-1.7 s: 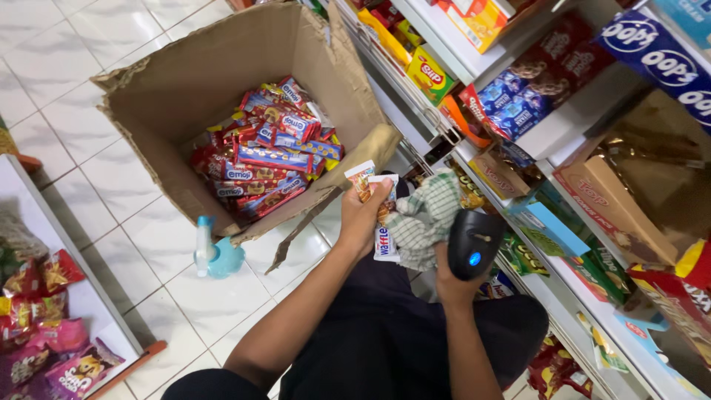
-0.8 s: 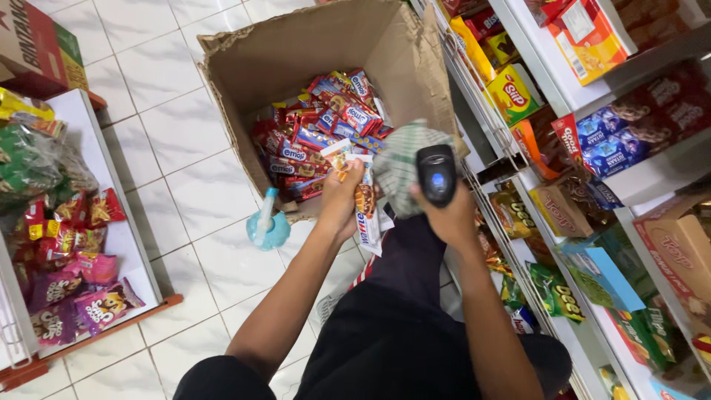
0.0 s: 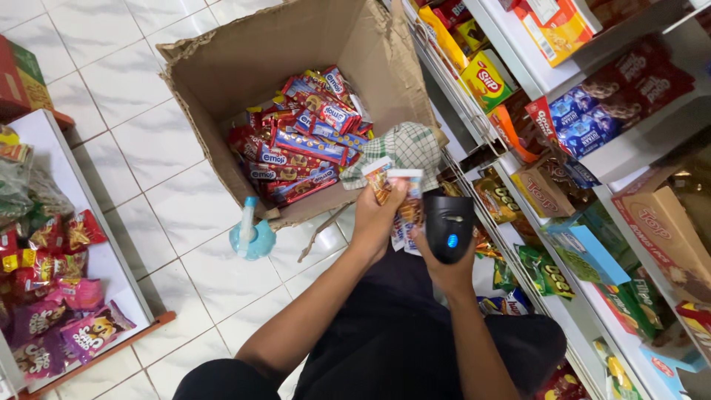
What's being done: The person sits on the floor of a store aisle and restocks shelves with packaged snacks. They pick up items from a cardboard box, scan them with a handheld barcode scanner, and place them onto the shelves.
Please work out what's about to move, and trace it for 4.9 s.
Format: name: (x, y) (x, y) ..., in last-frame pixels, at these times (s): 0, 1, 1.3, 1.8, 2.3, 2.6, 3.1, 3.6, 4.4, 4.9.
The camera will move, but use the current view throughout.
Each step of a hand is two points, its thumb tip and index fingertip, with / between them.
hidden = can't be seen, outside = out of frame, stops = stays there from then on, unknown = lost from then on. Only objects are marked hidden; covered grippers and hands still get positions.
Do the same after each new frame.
black handheld barcode scanner: (449, 227) (482, 260) (484, 264) (505, 244) (509, 246) (499, 246) (495, 246) (482, 282) (531, 283) (643, 352)
white Waffle snack bar: (409, 209) (432, 232) (435, 234) (438, 230) (469, 236) (464, 237) (458, 240) (434, 268) (460, 293) (522, 289)
white Waffle snack bar: (383, 191) (418, 220) (422, 223) (428, 218) (434, 240) (431, 233) (438, 236) (425, 254) (465, 273) (592, 308)
left hand: (402, 185)/(403, 182) (430, 233)/(434, 220) (431, 236)/(437, 218) (439, 228)/(439, 224) (445, 229)/(445, 214) (425, 206)/(442, 207) (443, 228)/(467, 218) (423, 262)/(438, 258) (459, 282)/(470, 286) (528, 300)/(549, 293)
right hand: (413, 232)/(430, 223) (463, 282)/(484, 275) (466, 287)/(484, 277) (472, 254)/(484, 238) (470, 245)/(486, 232) (463, 244)/(475, 240) (465, 249)/(475, 243) (468, 308)/(471, 280) (503, 293)/(504, 265) (603, 339)/(618, 317)

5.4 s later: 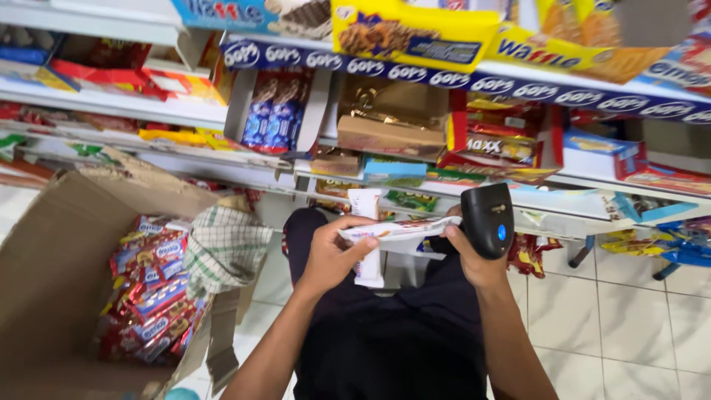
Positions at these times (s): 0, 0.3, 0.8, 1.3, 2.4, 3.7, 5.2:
black handheld barcode scanner: (487, 220) (541, 220) outside outside outside outside (221, 260)
green and white checkered cloth: (227, 249) (227, 249) (227, 249) hidden hidden hidden (165, 261)
white Waffle snack bar: (367, 240) (405, 218) (530, 162) outside outside outside hidden
white Waffle snack bar: (400, 230) (445, 212) (620, 183) outside outside outside hidden
left hand: (377, 240)/(378, 225) (414, 221)/(418, 205) (535, 178)/(542, 152) outside outside outside (207, 282)/(170, 263)
right hand: (447, 227)/(455, 215) (491, 222)/(502, 207) (648, 215)/(677, 207) outside outside outside (226, 276)/(231, 259)

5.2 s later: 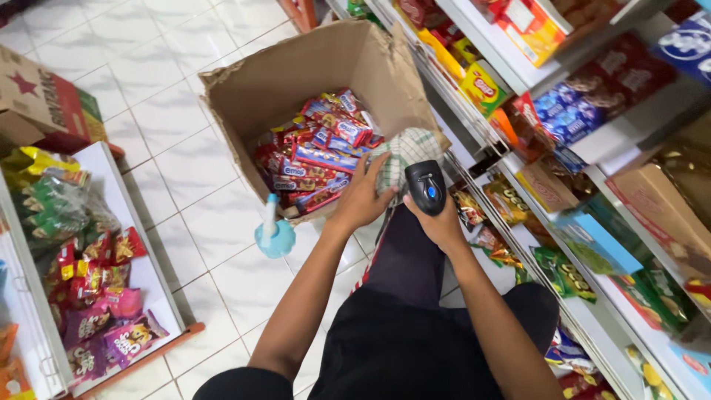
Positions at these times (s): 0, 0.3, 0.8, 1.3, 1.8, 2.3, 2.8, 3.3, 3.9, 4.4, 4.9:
black handheld barcode scanner: (425, 187) (431, 178) (403, 166) (374, 138) (396, 133) (403, 127) (363, 112) (357, 141) (310, 189) stops
green and white checkered cloth: (404, 153) (398, 157) (383, 141) (357, 128) (369, 149) (370, 125) (362, 97) (362, 97) (362, 97) (383, 126) (408, 147)
large open cardboard box: (320, 120) (320, 120) (316, 114) (309, 113) (314, 110) (306, 108) (307, 103) (308, 117) (309, 110) stops
white and brown Waffle Wahh pouch: hidden hidden hidden (353, 108) (353, 108) (353, 108) (353, 108) (347, 121) (316, 133) (342, 148) (379, 168)
left hand: (394, 191)/(384, 153) (389, 188)/(386, 166) (360, 186)/(365, 161) (341, 175)/(343, 148) (373, 180)/(371, 157) (381, 169)/(383, 164) (375, 130)/(367, 115) (351, 126)/(348, 128) (314, 146)/(306, 134) (339, 162)/(324, 141) (376, 185)/(369, 150)
right hand: (405, 199)/(414, 189) (411, 194)/(416, 192) (396, 182)/(401, 152) (380, 154)/(378, 121) (403, 155)/(400, 129) (409, 152)/(405, 125) (385, 124)/(368, 106) (380, 146)/(364, 138) (350, 150)/(351, 136) (391, 164)/(397, 157) (426, 175)/(429, 175)

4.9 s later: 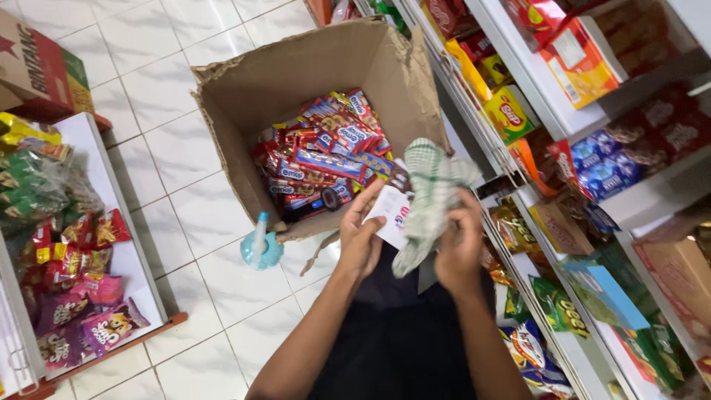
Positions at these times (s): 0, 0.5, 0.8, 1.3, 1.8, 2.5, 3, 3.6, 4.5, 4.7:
green and white checkered cloth: (430, 200) (448, 223) (443, 244) (452, 224) (413, 191) (479, 203) stops
white and brown Waffle Wahh pouch: (392, 208) (409, 226) (420, 229) (369, 217) (359, 212) (495, 238) (655, 332) outside outside outside
left hand: (386, 222)/(382, 181) (401, 233)/(411, 215) (407, 231)/(404, 210) (358, 218)/(353, 207) (348, 219)/(342, 206) (474, 248)/(484, 244) (622, 348)/(652, 323) outside outside outside
right hand: (441, 221)/(444, 220) (433, 234)/(453, 203) (439, 244)/(448, 215) (450, 242)/(454, 217) (403, 227)/(400, 210) (503, 270)/(509, 259) (633, 379)/(669, 379) outside outside outside

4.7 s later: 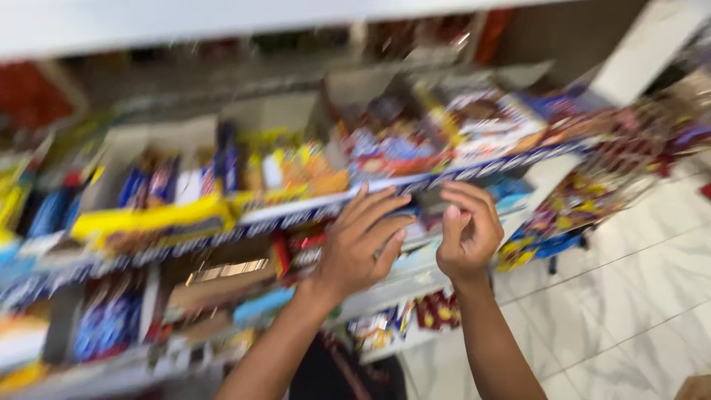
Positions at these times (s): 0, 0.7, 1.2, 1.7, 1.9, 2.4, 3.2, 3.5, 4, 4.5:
left hand: (402, 234)/(409, 219) outside outside outside outside outside outside outside outside outside
right hand: (449, 203)/(445, 191) outside outside outside outside outside outside outside outside outside

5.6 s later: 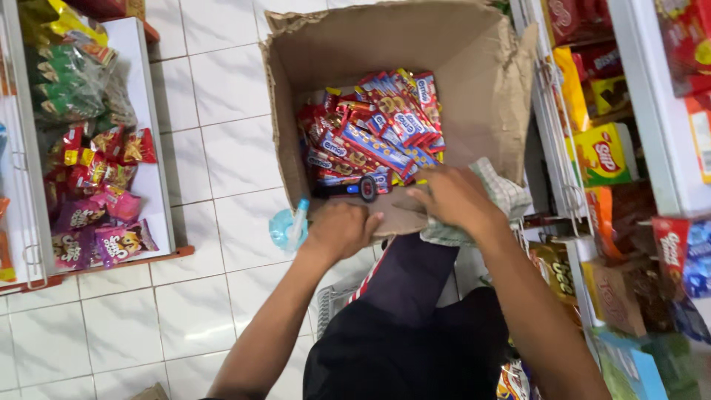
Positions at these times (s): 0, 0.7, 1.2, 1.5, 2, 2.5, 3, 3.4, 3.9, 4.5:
black handheld barcode scanner: (353, 190) (353, 190) (353, 190) (353, 190) (378, 183) (413, 173) (468, 157) (565, 268) (596, 383) (573, 384)
red and blue Tango Emoji packs: (345, 154) (341, 149) (337, 137) (376, 122) (343, 161) (345, 165) (396, 153) (497, 211) (540, 303) (528, 334)
left hand: (382, 215)/(361, 225) (371, 205)/(364, 202) (373, 205)/(366, 201) (367, 186)/(345, 152) (345, 157)/(342, 148) (348, 162)/(346, 156) (402, 169)/(395, 138) (491, 224)/(506, 196) (529, 300)/(549, 295) (522, 319)/(535, 336)
right hand: (412, 194)/(419, 180) (344, 177)/(351, 154) (341, 150)/(353, 136) (378, 137)/(380, 118) (367, 145)/(374, 136) (353, 176)/(355, 156) (472, 189)/(484, 147) (541, 296)/(566, 286) (569, 375)/(619, 377) outside/(588, 373)

